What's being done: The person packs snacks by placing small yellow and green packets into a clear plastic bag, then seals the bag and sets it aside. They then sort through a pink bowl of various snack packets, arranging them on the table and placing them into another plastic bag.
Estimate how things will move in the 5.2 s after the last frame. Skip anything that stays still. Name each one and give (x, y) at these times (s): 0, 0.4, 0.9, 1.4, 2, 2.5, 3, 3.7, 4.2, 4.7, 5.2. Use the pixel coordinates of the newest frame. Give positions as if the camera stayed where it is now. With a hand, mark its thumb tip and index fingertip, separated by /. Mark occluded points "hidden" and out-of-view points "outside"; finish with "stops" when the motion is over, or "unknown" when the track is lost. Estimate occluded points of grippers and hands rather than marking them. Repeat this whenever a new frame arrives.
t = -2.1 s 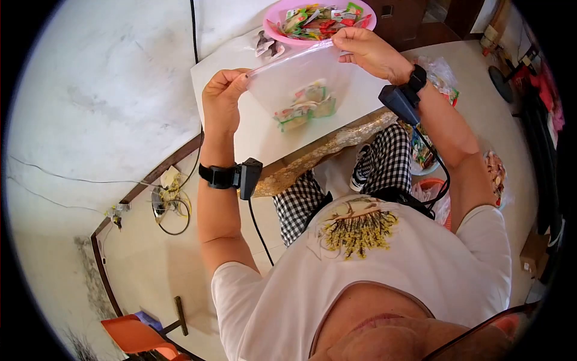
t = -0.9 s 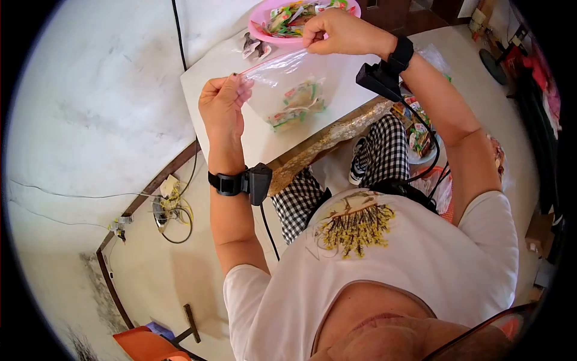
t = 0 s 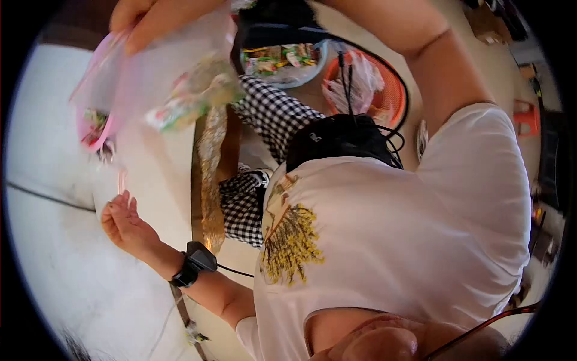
clear zip bag filled with snack packets: (167, 77) (366, 30) (393, 93) (377, 96) (371, 82) (365, 78) (365, 78) hidden hidden hidden hidden
green snack packet: hidden hidden hidden hidden hidden hidden hidden (59, 153) (84, 125) (63, 140) (131, 178)
left hand: (111, 206)/(111, 201) (166, 188)/(161, 185) (163, 189)/(160, 187) (165, 188)/(161, 186) (167, 188)/(163, 184) (166, 188)/(158, 186) (148, 209)/(135, 211) (142, 204)/(129, 212) (141, 206)/(129, 213) stops
right hand: (139, 54)/(151, 39) (373, 9)/(377, 7) (404, 75)/(404, 79) (386, 105)/(387, 108) (384, 114)/(383, 109) (388, 115)/(390, 112) outside (78, 143)/(78, 138) (87, 107)/(83, 114) (55, 129)/(60, 123) (112, 175)/(118, 168)

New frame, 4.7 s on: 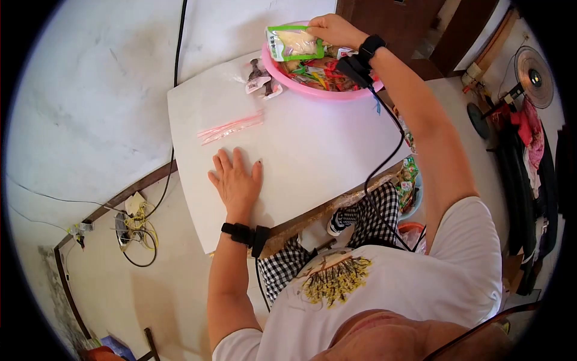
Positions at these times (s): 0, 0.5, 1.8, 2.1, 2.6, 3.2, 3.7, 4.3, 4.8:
green snack packet: (294, 43) (297, 153) (282, 164) (282, 164) (282, 164) (282, 164) (282, 164) (258, 172) (257, 170)
green snack packet: hidden hidden hidden (308, 48) (310, 37) (334, 113) (319, 159) (280, 160) (280, 160)
right hand: (307, 31)/(309, 35) (297, 131)/(300, 133) (322, 32)/(322, 33) (318, 46)/(318, 44) (315, 30)/(319, 28) (344, 91)/(339, 94) (326, 168)/(319, 144) (304, 105)/(301, 99) (372, 48)/(372, 45)

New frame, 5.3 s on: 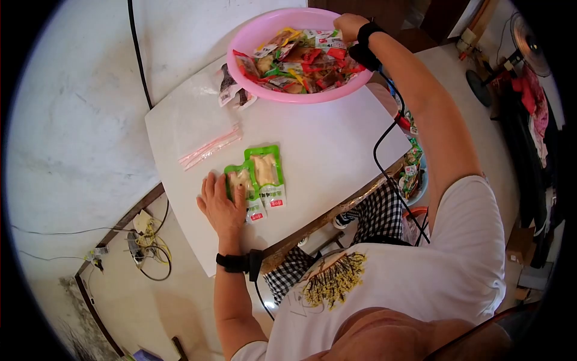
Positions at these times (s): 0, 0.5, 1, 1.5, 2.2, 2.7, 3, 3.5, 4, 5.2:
green snack packet: (266, 175) (266, 175) (266, 175) (266, 175) (266, 175) (253, 171) stops
green snack packet: hidden hidden hidden (306, 24) (304, 157) (276, 170) stops
green snack packet: (329, 38) (329, 38) (329, 38) (329, 38) (329, 38) (329, 38) (329, 38) (329, 38) (333, 42) (342, 93)
right hand: (346, 41)/(340, 29) (345, 35)/(346, 32) (314, 41)/(306, 42) (317, 16)/(311, 16) (325, 171)/(318, 159) (286, 185)/(275, 171) (336, 49)/(336, 44) (354, 40)/(354, 33) (355, 37)/(336, 30) (360, 66)/(365, 60)

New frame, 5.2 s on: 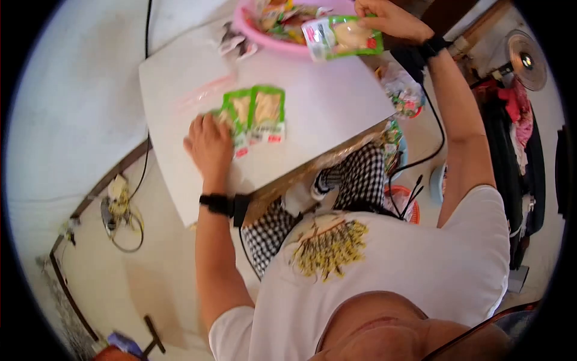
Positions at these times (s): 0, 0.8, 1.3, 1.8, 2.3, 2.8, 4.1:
clear zip bag with red seal: (196, 75) (196, 75) (196, 75) (191, 74) (190, 74) (200, 59) (301, 117)
green snack packet: (229, 132) (228, 127) (193, 145) stops
green snack packet: (241, 113) (241, 113) (209, 124) stops
green snack packet: (267, 114) (267, 114) (225, 131) stops
green snack packet: (343, 38) (296, 106) (246, 132) (254, 128) stops
left hand: (220, 125)/(210, 116) (227, 126)/(209, 110) (237, 161)/(221, 130) (260, 170)/(236, 143) (259, 168)/(237, 143) (261, 168)/(240, 144) (299, 153)/(299, 147)
right hand: (359, 23)/(363, 20) (296, 127)/(281, 101) (247, 146)/(232, 129) (214, 84)/(211, 77) (207, 73)/(211, 73) (226, 47)/(229, 45) (320, 147)/(322, 147)

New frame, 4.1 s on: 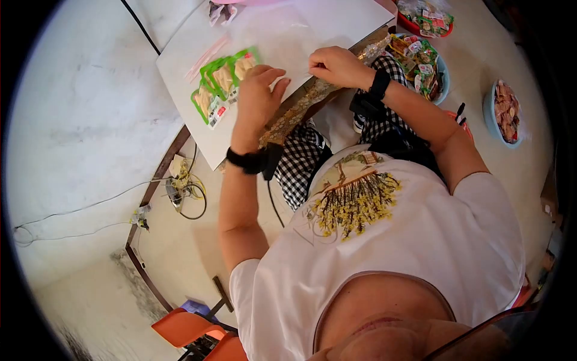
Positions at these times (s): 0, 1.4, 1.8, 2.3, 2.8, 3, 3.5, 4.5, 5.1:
clear zip bag with red seal: (284, 47) (283, 44) (286, 39) (281, 43) (270, 56) (270, 57) (278, 50) (276, 52) (286, 42)
green snack packet: (207, 106) (207, 106) (207, 106) (207, 106) (207, 106) (207, 102) (200, 98) (276, 80) (276, 60)
left hand: (283, 81)/(281, 75) (297, 74)/(294, 72) (298, 78)/(299, 77) (304, 88)/(302, 81) (247, 88)/(237, 86) (213, 102)/(195, 111) (206, 105)/(199, 109) (271, 97)/(273, 90) (286, 87)/(280, 76)
right hand: (312, 70)/(317, 69) (311, 68)/(313, 68) (312, 63)/(313, 65) (308, 62)/(308, 53) (316, 69)/(314, 65) (316, 70)/(314, 65) (313, 66)/(314, 64) (307, 77)/(306, 74) (312, 76)/(313, 74)

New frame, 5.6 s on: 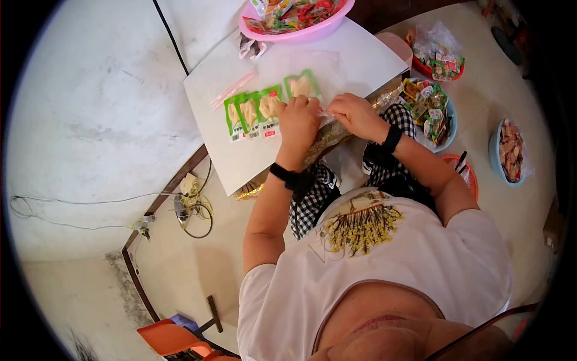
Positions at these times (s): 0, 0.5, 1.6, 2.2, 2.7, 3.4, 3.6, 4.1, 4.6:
clear zip bag with red seal: (314, 83) (312, 82) (295, 100) (300, 98) (299, 96) (308, 94) (303, 90) (299, 99) (300, 100)
green snack packet: (304, 93) (297, 74) (289, 86) (289, 86) (289, 86) (291, 84) (288, 86) stops
green snack packet: (234, 117) (234, 117) (233, 115) (238, 151) (304, 143) (322, 88) (316, 78) stops
left hand: (315, 113)/(314, 105) (302, 95)/(302, 95) (242, 122)/(232, 127) (231, 161)/(233, 157) (293, 151)/(297, 141) (325, 115)/(324, 102) (324, 103)/(324, 94) (247, 129)/(243, 132) (235, 125)/(236, 127)
right hand: (334, 115)/(333, 114) (339, 114)/(336, 111) (333, 126)/(335, 124) (331, 119)/(332, 115) (329, 121)/(330, 118) (334, 121)/(333, 118) (332, 124)/(332, 121) (330, 125)/(330, 123) (328, 127)/(331, 125)

